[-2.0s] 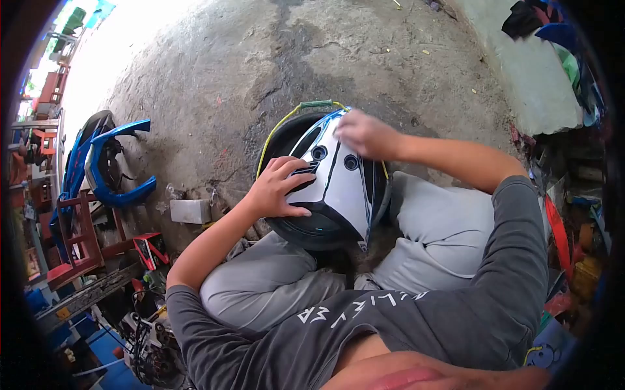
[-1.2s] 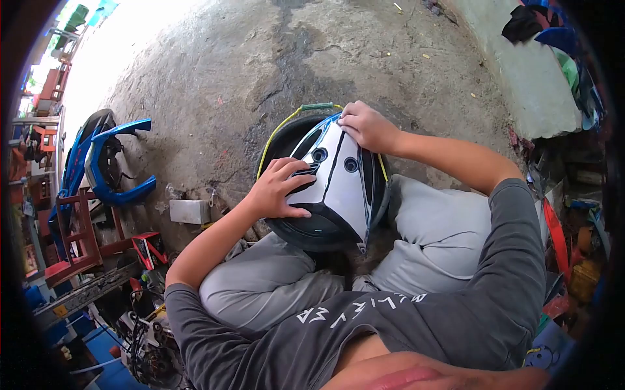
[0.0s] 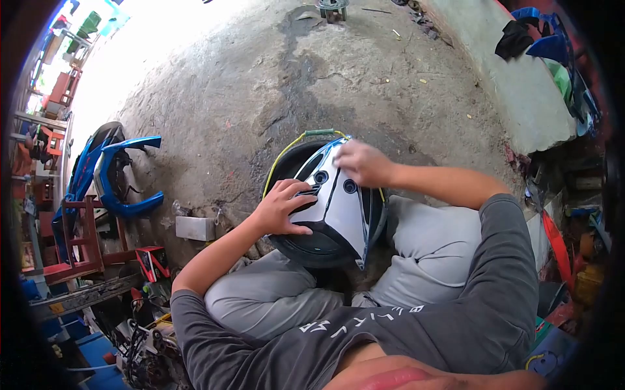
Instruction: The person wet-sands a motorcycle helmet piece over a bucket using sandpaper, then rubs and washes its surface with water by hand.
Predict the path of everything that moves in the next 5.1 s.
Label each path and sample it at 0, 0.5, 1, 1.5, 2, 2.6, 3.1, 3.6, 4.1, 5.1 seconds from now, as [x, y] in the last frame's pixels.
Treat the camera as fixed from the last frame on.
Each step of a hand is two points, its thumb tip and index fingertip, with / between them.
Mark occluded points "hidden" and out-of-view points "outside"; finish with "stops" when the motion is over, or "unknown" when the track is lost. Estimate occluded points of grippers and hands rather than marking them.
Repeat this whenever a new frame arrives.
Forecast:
small piece of sandpaper: [338, 161] [333, 177] [337, 151] [334, 165] [328, 186] [336, 167] [332, 183] [338, 158] [338, 168] [335, 179]
right hand: [343, 170]/[337, 167] [340, 185]/[334, 182] [345, 161]/[336, 157] [343, 174]/[334, 169] [340, 193]/[333, 193] [345, 175]/[335, 171] [343, 189]/[334, 186] [346, 169]/[338, 165] [345, 180]/[340, 174] [346, 187]/[336, 183]

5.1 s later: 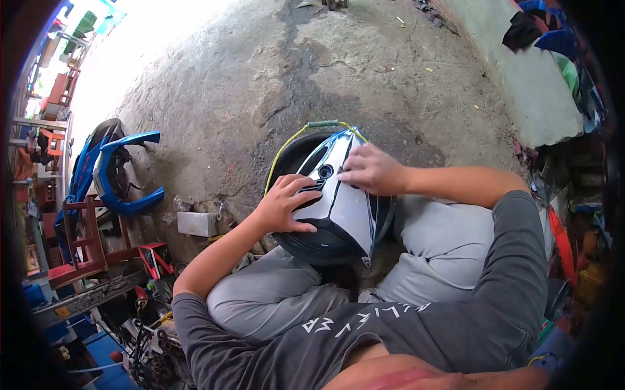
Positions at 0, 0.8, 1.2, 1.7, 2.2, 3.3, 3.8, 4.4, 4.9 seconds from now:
small piece of sandpaper: [341, 174] [344, 151] [343, 150] [339, 171] [344, 151] [341, 150] [335, 165] [342, 142] [335, 171]
right hand: [352, 182]/[341, 177] [350, 166]/[342, 160] [350, 162]/[344, 157] [351, 181]/[340, 177] [353, 163]/[345, 157] [350, 162]/[343, 157] [347, 176]/[338, 173] [349, 151]/[343, 149] [345, 178]/[336, 174]

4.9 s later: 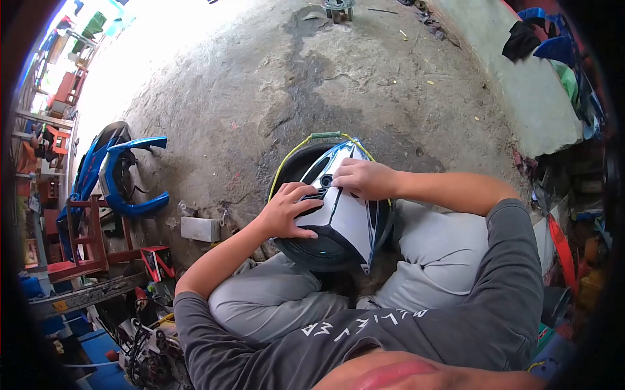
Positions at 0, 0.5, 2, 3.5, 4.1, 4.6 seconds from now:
small piece of sandpaper: [336, 180] [342, 159] [339, 185] [345, 164] [334, 183] [344, 149]
right hand: [346, 187]/[337, 183] [351, 174]/[345, 170] [345, 191]/[343, 188] [350, 178]/[345, 173] [342, 193]/[336, 188] [348, 163]/[342, 159]

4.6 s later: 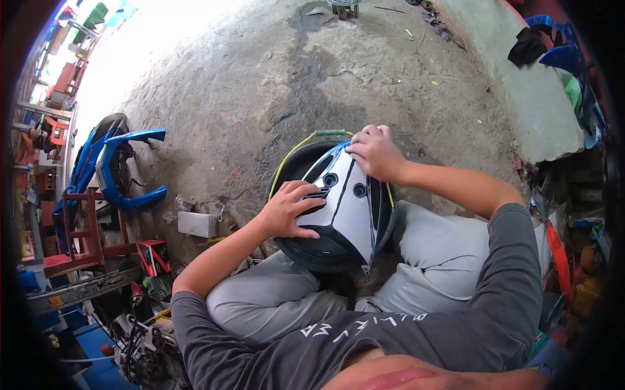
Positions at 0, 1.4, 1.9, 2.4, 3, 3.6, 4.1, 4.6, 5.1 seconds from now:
small piece of sandpaper: [349, 148] [346, 152] [337, 177] [346, 152] [345, 160] [342, 174] [347, 164] [344, 168] [343, 171]
right hand: [352, 163]/[346, 158] [354, 164]/[345, 158] [352, 184]/[339, 182] [354, 164]/[346, 160] [356, 170]/[347, 166] [355, 180]/[344, 179] [356, 176]/[348, 170] [353, 175]/[346, 171] [353, 179]/[343, 175]

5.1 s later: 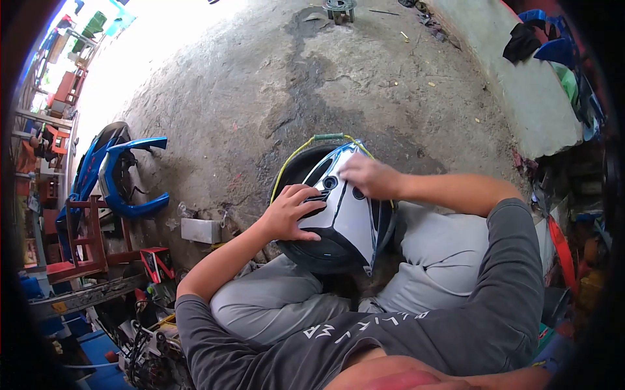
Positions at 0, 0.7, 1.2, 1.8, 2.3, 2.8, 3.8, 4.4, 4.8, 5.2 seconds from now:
small piece of sandpaper: [342, 174] [341, 181] [345, 164] [340, 185] [350, 162] [344, 178] [346, 158] [349, 148] [344, 159] [336, 185]
right hand: [352, 181]/[343, 177] [351, 191]/[345, 186] [351, 174]/[347, 170] [350, 196]/[346, 191] [357, 177]/[354, 171] [352, 189]/[345, 183] [352, 169]/[348, 164] [352, 160]/[350, 158] [351, 168]/[346, 165] [346, 193]/[340, 191]

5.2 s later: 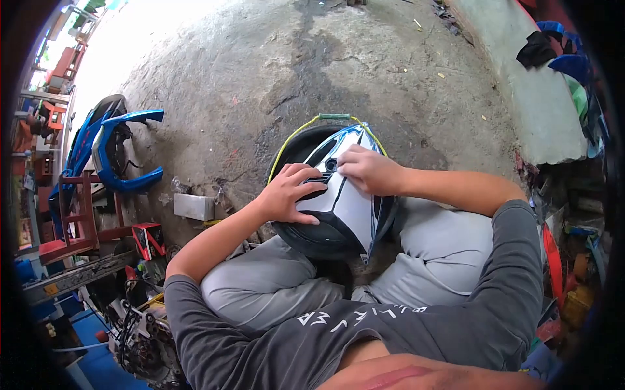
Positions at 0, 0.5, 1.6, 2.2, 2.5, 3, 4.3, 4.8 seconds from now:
white and blue helmet piece: [345, 191] [344, 191] [343, 193] [344, 192] [345, 193] [344, 193] [344, 203] [346, 209]
small piece of sandpaper: [340, 168] [356, 130] [337, 158] [339, 156] [347, 142] [339, 156] [351, 145] [345, 169]
left hand: [317, 223]/[324, 187] [316, 222]/[324, 187] [317, 223]/[324, 186] [317, 223]/[323, 186] [316, 223]/[324, 186] [317, 222]/[323, 186] [327, 220]/[325, 191] [327, 215]/[317, 188]
right hand: [349, 177]/[343, 175] [360, 141]/[358, 139] [346, 167]/[341, 166] [350, 155]/[346, 152] [353, 149]/[348, 144] [350, 160]/[342, 157] [350, 152]/[351, 146] [350, 171]/[350, 165]

